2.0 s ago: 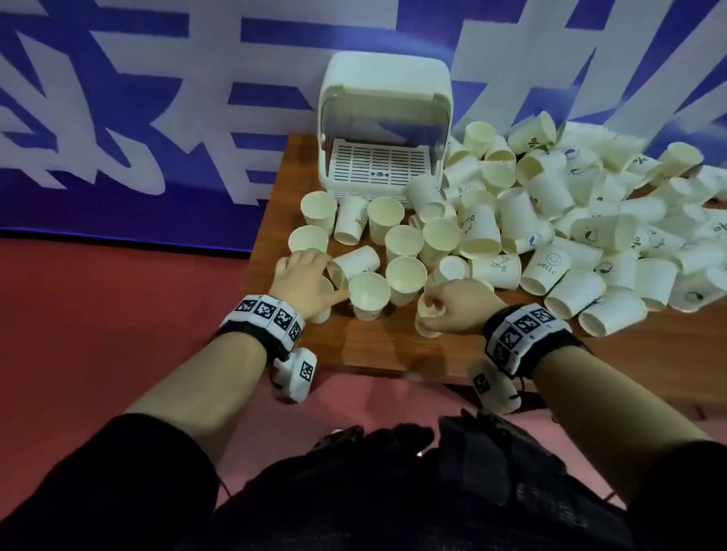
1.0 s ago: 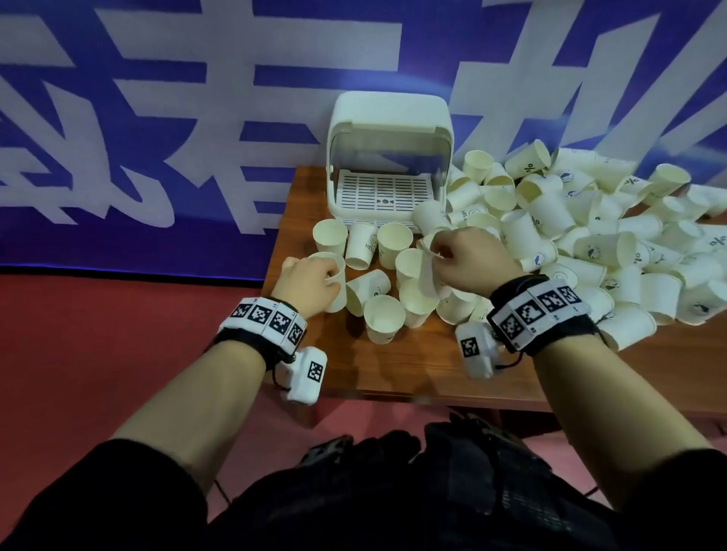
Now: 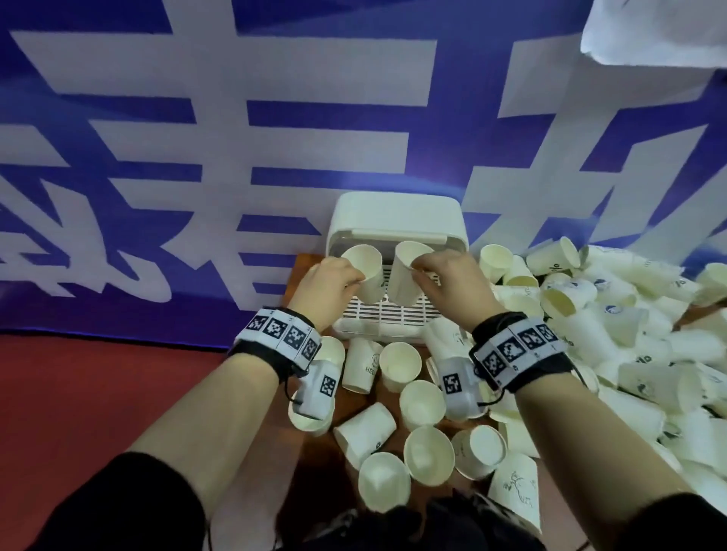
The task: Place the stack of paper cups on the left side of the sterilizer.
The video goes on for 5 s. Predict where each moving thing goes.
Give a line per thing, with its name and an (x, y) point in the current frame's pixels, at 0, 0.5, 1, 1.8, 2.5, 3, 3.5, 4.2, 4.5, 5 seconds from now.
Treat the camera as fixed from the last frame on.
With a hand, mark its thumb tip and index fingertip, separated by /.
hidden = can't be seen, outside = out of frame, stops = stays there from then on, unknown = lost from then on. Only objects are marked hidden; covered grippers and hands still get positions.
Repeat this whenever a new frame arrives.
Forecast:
white paper cup: (366, 273) (360, 286) (357, 304) (352, 305) (354, 306) hidden hidden hidden hidden hidden
white paper cup: (407, 273) (396, 264) (370, 271) (356, 286) (356, 288) (351, 293) stops
white paper cup: (329, 351) (329, 351) (329, 351) (329, 351) (329, 351) (329, 351) (329, 351) (327, 358) (322, 351) (329, 320)
white paper cup with HELLO print: (361, 365) (361, 365) (361, 365) (361, 365) (361, 365) (361, 365) (361, 365) (359, 362) (355, 356) (364, 301)
left hand: (357, 282)/(363, 277) (353, 293)/(359, 292) (352, 310)/(355, 309) (343, 276)/(343, 278) (343, 285)/(338, 282) (332, 306)/(334, 304) (309, 345)/(305, 344) (309, 341)/(312, 342) (304, 336)/(307, 337) (307, 304)/(311, 306)
right hand: (417, 274)/(414, 275) (400, 287)/(400, 288) (380, 290)/(380, 290) (364, 297)/(363, 300) (363, 304)/(361, 296) (370, 315)/(367, 314) (371, 340)/(370, 330) (367, 338)/(362, 343) (362, 329)/(359, 332) (380, 282)/(376, 283)

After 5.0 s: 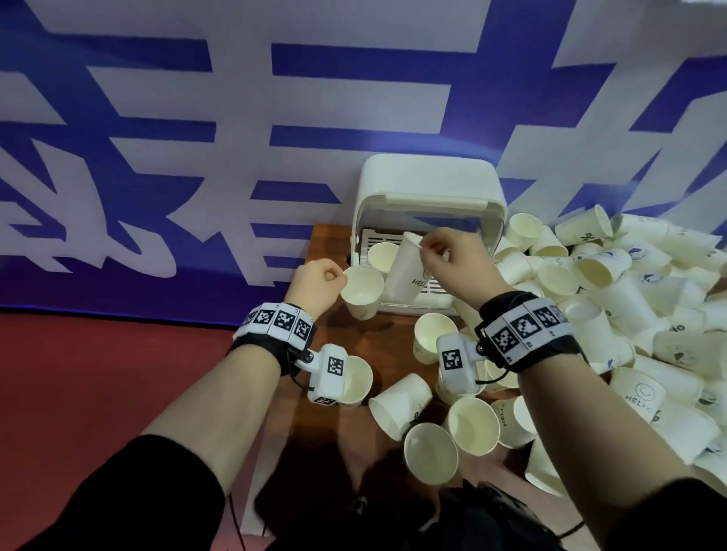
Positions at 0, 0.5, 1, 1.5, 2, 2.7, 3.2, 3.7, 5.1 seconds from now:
white paper cup: (362, 291) (382, 268) (385, 254) (382, 269) (381, 274) hidden hidden hidden hidden
white paper cup with HELLO print: (406, 269) (396, 216) (414, 208) (398, 237) (387, 252) (382, 258) stops
white paper cup: (353, 381) (353, 381) (353, 381) (353, 381) (353, 381) (353, 381) (353, 381) (353, 381) (375, 300)
white paper cup with HELLO print: (477, 299) (477, 299) (477, 299) (477, 299) (477, 299) (477, 299) (477, 299) (477, 299) (427, 289)
left hand: (341, 274)/(345, 276) (365, 243)/(365, 246) (373, 232)/(370, 230) (371, 246)/(371, 244) (363, 250)/(368, 252) (367, 252)/(363, 254) (369, 259)/(364, 262) (371, 340)/(367, 337) (363, 277)/(367, 274)
right hand: (426, 248)/(420, 250) (421, 218)/(415, 215) (438, 222)/(433, 221) (412, 250)/(408, 253) (398, 269)/(395, 274) (394, 267)/(391, 270) (407, 269)/(410, 238) (436, 308)/(425, 300) (454, 267)/(439, 261)

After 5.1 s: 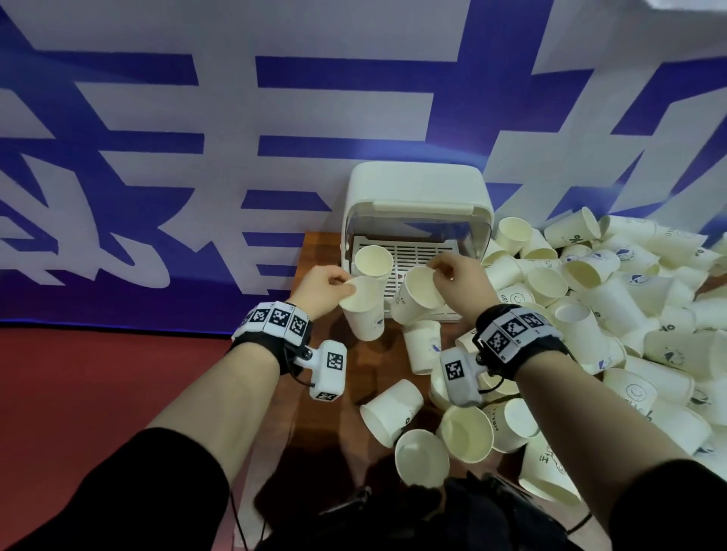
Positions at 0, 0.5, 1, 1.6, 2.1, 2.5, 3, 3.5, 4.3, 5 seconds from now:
white paper cup: (363, 307) (358, 242) (366, 251) (367, 264) (368, 266) hidden hidden hidden hidden hidden
white paper cup with HELLO print: (416, 294) (418, 230) (394, 224) (387, 250) (377, 251) (372, 262) stops
white paper cup with blue logo: (423, 345) (423, 345) (423, 345) (423, 345) (423, 345) (423, 345) (423, 345) (423, 345) (402, 346) (397, 354)
left hand: (352, 283)/(356, 280) (333, 234)/(338, 232) (351, 233)/(353, 235) (354, 251)/(357, 251) (354, 236)/(355, 240) (357, 251)/(359, 242) (359, 251)/(355, 243) (383, 311)/(382, 310) (381, 418)/(395, 394) (374, 383)/(378, 381)
right hand: (442, 271)/(427, 266) (455, 223)/(447, 214) (430, 216)/(424, 209) (417, 242)/(409, 237) (400, 244)/(395, 240) (385, 259)/(385, 240) (388, 258)/(398, 238) (429, 310)/(433, 315) (413, 337)/(408, 313) (402, 333)/(401, 329)

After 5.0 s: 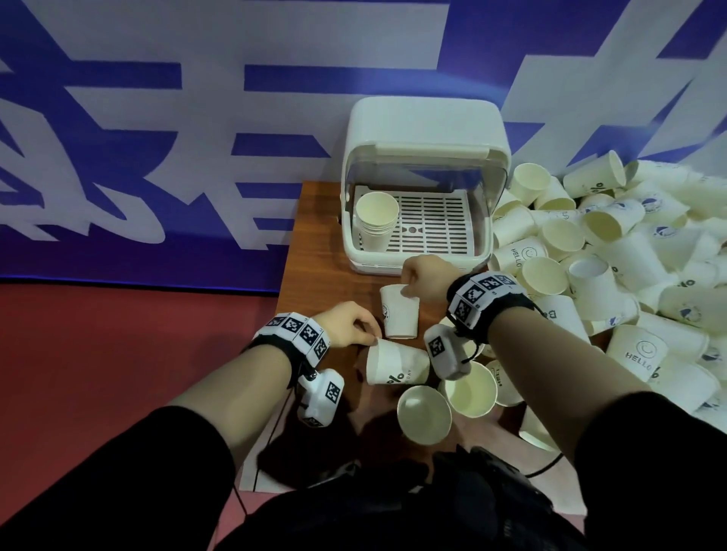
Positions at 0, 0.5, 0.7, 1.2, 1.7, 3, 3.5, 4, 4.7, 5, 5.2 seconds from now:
white paper cup with blue logo: (400, 310) (409, 280) (412, 243) (424, 179) (417, 126) (379, 186) (375, 200) (371, 207) stops
white paper cup with black print: (396, 362) (375, 333) (378, 314) (379, 221) (372, 185) (374, 214) hidden hidden hidden hidden hidden
left hand: (376, 339)/(381, 337) (371, 308)/(373, 306) (369, 290)/(370, 288) (349, 213)/(350, 206) (342, 183)/(345, 178) (353, 197)/(350, 195) (354, 193)/(351, 200) (354, 205)/(348, 210) (405, 264)/(401, 263) (419, 325)/(412, 324) (421, 350)/(412, 348)
right hand: (405, 290)/(405, 285) (419, 259)/(422, 256) (429, 234)/(432, 233) (450, 179)/(451, 183) (446, 141)/(446, 143) (396, 206)/(392, 211) (390, 214)/(385, 216) (391, 221)/(377, 212) (438, 257)/(431, 259) (445, 319)/(452, 321) (443, 346)/(452, 341)

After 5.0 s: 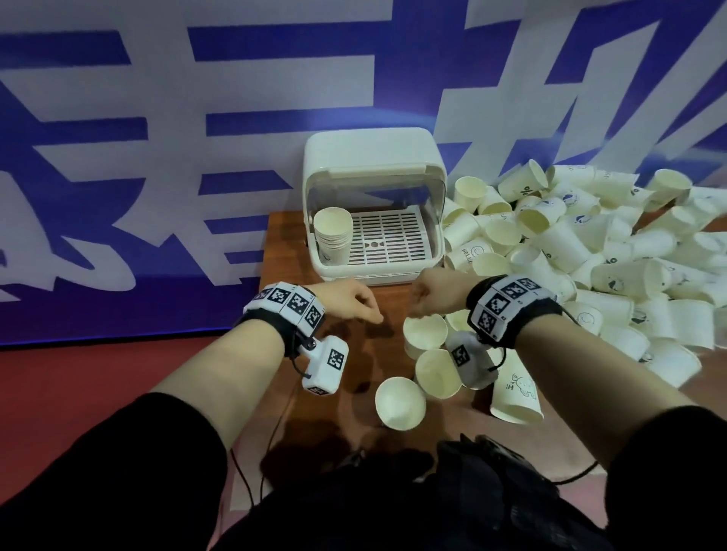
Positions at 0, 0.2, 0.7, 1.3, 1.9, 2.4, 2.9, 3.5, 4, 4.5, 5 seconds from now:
white paper cup: (400, 403) (400, 403) (397, 402) (370, 357) (346, 298) (356, 303) (341, 232) (334, 214) (329, 217) (332, 215) (331, 227)
white paper cup with blue logo: (424, 334) (424, 334) (415, 329) (404, 317) (361, 237) (357, 266) (344, 189) (335, 184) (330, 187) (334, 186) (333, 202)
left hand: (386, 320)/(380, 321) (391, 343)/(383, 343) (395, 386)/(386, 382) (360, 341)/(359, 338) (327, 289)/(326, 287) (337, 287)/(334, 286) (319, 209)/(317, 207) (313, 195)/(313, 196) (307, 192)/(307, 193) (309, 190)/(310, 190) (308, 205)/(308, 204)
right hand: (409, 312)/(416, 314) (410, 337)/(418, 332) (407, 342)/(415, 345) (405, 301)/(416, 307) (377, 228)/(374, 229) (370, 257)/(368, 257) (365, 191)/(362, 190) (350, 198)/(346, 205) (342, 197)/(340, 202) (345, 199)/(342, 199) (342, 213)/(343, 218)

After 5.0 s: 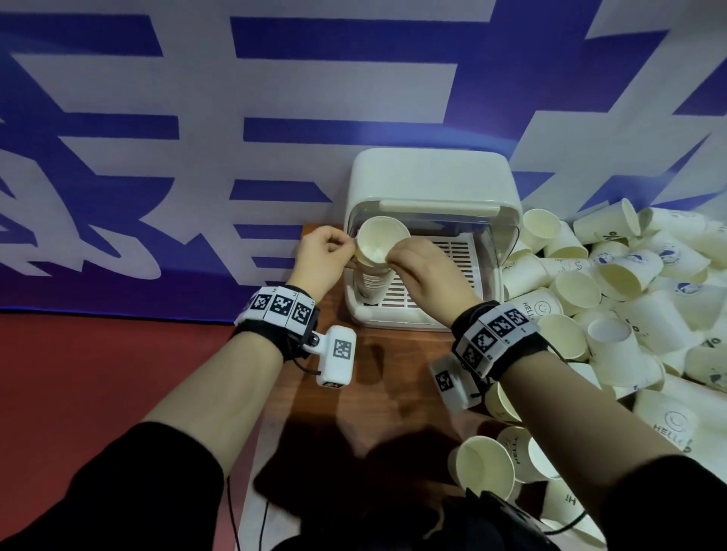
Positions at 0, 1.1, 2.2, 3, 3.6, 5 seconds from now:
white paper cup with blue logo: (381, 243) (371, 250) (371, 256) (371, 256) (371, 256) hidden
white paper cup: (483, 467) (483, 467) (483, 467) (479, 466) (470, 468) (384, 250)
white paper cup with black drawing: (503, 403) (503, 403) hidden (513, 415) (510, 410) (440, 207)
left hand: (350, 240)/(351, 239) (347, 235)/(347, 245) (425, 302)/(420, 293) (478, 444)/(459, 431) (457, 443)/(455, 439) (352, 244)/(352, 243)
right hand: (391, 262)/(390, 264) (378, 262)/(384, 236) (445, 323)/(445, 325) (516, 422)/(518, 409) (520, 414)/(529, 421) (464, 213)/(456, 213)

